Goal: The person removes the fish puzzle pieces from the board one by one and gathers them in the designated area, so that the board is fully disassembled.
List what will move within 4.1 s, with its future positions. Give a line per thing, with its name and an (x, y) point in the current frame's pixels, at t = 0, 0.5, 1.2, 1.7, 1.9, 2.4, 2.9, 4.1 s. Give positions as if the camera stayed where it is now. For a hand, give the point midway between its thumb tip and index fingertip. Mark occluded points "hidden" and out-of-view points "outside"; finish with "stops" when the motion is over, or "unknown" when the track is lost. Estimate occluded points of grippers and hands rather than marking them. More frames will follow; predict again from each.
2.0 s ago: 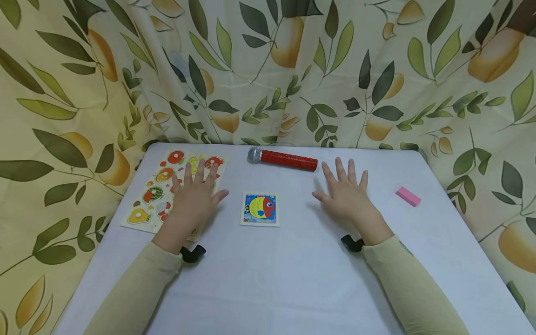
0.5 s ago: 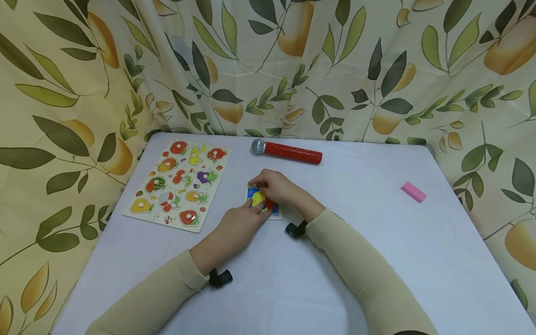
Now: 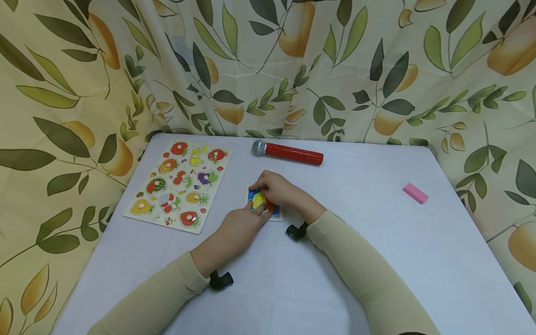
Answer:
blue corner puzzle piece with yellow patch: (253, 194) (253, 193) (254, 192) (253, 192) (253, 192) (252, 193) (257, 186) (298, 180)
right hand: (265, 190) (265, 190) (264, 190) (263, 190) (261, 190) (262, 190) (268, 180) (307, 177)

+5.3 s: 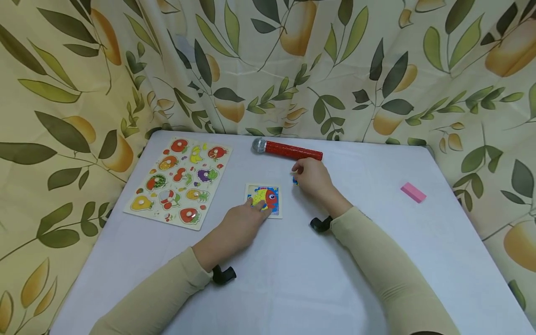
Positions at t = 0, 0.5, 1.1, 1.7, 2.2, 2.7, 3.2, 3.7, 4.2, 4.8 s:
yellow, blue and red fish-back puzzle piece: (262, 191) (262, 191) (260, 190) (261, 191) (261, 190) (261, 189) (261, 188) (279, 182) (305, 181) (319, 182)
left hand: (274, 218) (273, 212) (286, 218) stops
right hand: (302, 175) (272, 183) (270, 186) (270, 189) (270, 188) (269, 187) (271, 183) (291, 178) (315, 177) (330, 178)

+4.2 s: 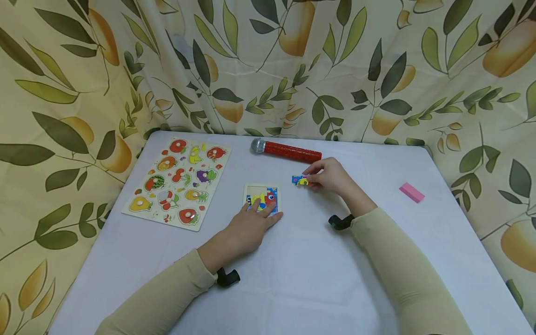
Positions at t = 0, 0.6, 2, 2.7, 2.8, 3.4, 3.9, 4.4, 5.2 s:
yellow, blue and red fish-back puzzle piece: (304, 181) (318, 182) hidden (320, 183) stops
blue and red corner puzzle piece: (272, 193) (272, 193) (272, 193) (271, 194) (271, 194) (271, 191) (273, 189) (307, 184) (344, 185)
right hand: (314, 177) (329, 178) (309, 178) (279, 193) (279, 193) (279, 188) (280, 186) (317, 180) (351, 182)

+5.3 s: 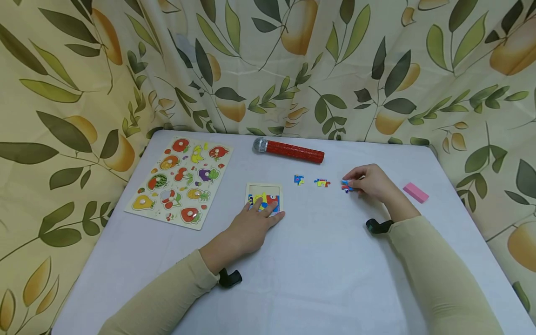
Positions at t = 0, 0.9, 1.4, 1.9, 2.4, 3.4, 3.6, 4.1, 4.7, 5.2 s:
left hand: (285, 221) (286, 221) (281, 218) (282, 231) (280, 230) stops
right hand: (354, 182) (354, 184) (350, 179) (298, 184) (263, 192) stops

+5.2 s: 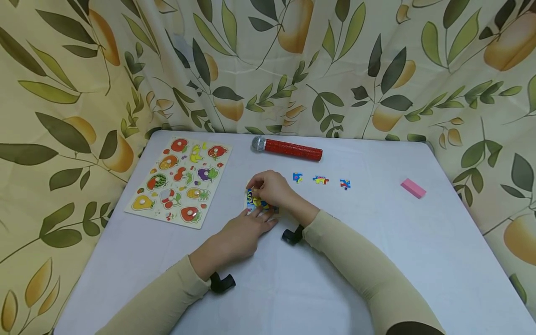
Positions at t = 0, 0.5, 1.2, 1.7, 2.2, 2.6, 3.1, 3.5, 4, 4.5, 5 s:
striped fish-tail puzzle piece: (250, 195) (254, 190) (292, 190) (297, 193) stops
right hand: (259, 192) (264, 188) (301, 188) (304, 190) (305, 190) (305, 190) (302, 189) (274, 191) (270, 196) (271, 195) (275, 189)

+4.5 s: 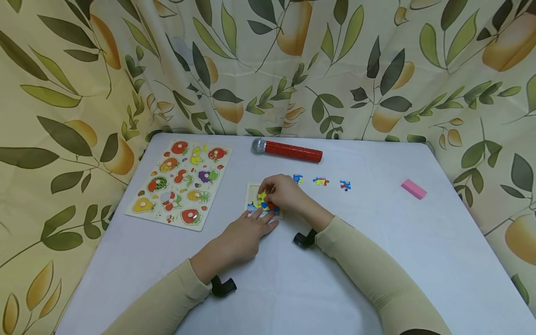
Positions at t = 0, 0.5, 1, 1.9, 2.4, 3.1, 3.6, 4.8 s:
yellow fish-body puzzle piece with blue fin: (262, 199) (266, 194) (309, 193) (321, 194) stops
right hand: (271, 197) (276, 190) (318, 190) (329, 192) (329, 193) (320, 192) (284, 201) (284, 206)

